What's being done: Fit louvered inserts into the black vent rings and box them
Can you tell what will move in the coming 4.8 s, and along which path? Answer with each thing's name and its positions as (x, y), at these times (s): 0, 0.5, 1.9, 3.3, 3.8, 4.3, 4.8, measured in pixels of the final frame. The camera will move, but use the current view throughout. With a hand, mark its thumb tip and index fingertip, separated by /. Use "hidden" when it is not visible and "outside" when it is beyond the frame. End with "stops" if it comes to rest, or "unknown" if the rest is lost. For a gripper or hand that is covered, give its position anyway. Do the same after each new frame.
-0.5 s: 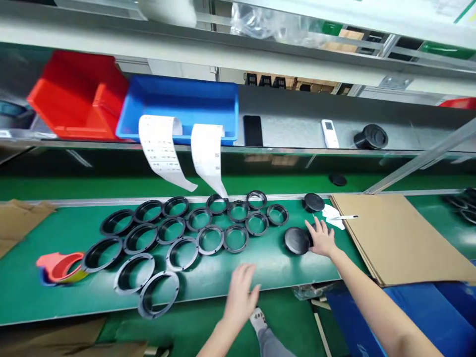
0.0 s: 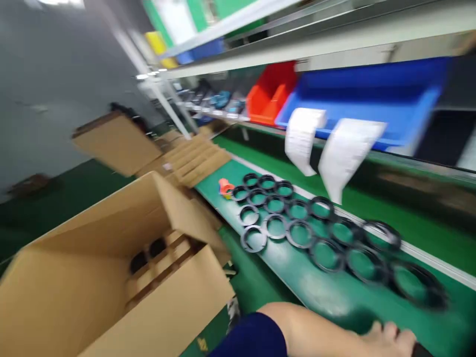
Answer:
black round louvered vent: (265, 294) (157, 266) (168, 239) hidden hidden hidden (160, 245)
black round louvered vent: hidden (185, 286) (192, 226) hidden hidden hidden (177, 232)

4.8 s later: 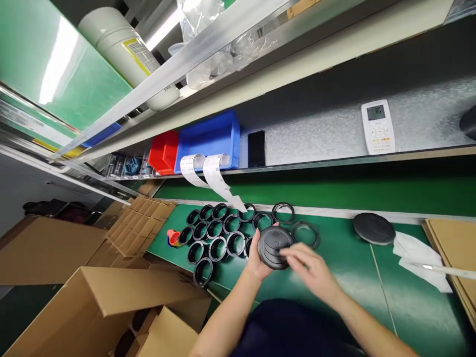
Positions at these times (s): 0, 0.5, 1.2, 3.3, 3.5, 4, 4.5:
black round louvered vent: (274, 247) (262, 289) (262, 281) outside outside outside outside
black round louvered vent: (373, 229) (373, 229) (373, 229) outside outside outside outside
left hand: (259, 230)/(278, 227) (246, 254)/(272, 246) (253, 259)/(272, 263) outside outside outside outside
right hand: (285, 261)/(277, 259) (281, 271)/(269, 266) (268, 297)/(261, 254) outside/(149, 355) outside outside outside

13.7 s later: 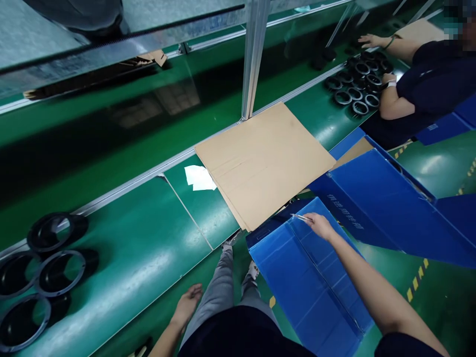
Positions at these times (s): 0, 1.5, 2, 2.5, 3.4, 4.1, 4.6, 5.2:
white utility knife: (301, 217) (216, 199) stops
blue corrugated plastic box: (312, 283) (302, 279) (295, 278) (292, 274) (297, 273) (299, 259) (316, 281) (322, 283)
left hand: (206, 292)/(205, 288) (318, 276)/(320, 271) (297, 275)/(297, 271) (274, 266)/(277, 257) (305, 255)/(309, 256) (311, 219)/(308, 218) (316, 222)/(311, 220) (319, 243)/(319, 238)

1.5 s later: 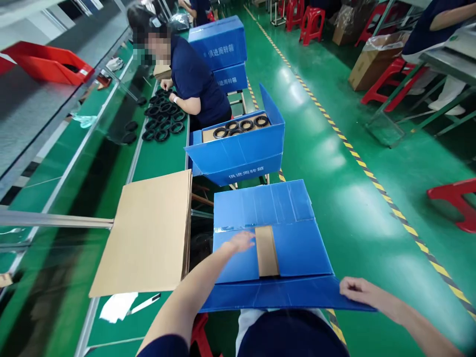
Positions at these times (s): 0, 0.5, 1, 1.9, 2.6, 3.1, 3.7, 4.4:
blue corrugated plastic box: (269, 248) (269, 252) (264, 253) (264, 249) (254, 241) (264, 243) (272, 236) (267, 231)
left hand: (252, 244)/(253, 238) (255, 255)/(253, 253) (215, 286)/(217, 275) (252, 235)/(257, 230) (195, 234)/(200, 232) (197, 233)/(203, 230) (215, 237)/(218, 231) (232, 253)/(230, 250)

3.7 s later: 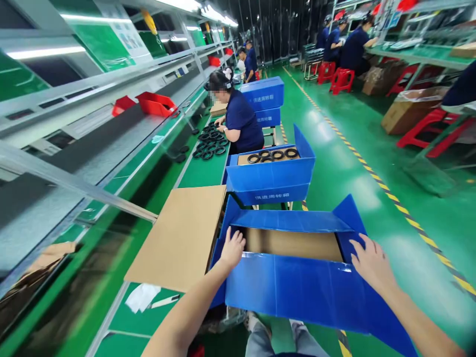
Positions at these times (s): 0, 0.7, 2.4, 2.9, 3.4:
blue corrugated plastic box: (294, 263) (290, 255) (296, 249) (294, 250) (291, 261)
left hand: (241, 247)/(244, 242) (254, 267)/(252, 263) (253, 241)/(256, 238) (234, 233)/(239, 225) (250, 278)/(245, 292)
right hand: (356, 254)/(351, 244) (306, 201)/(303, 202) (305, 199)/(305, 201) (307, 206)/(305, 208) (312, 306)/(318, 312)

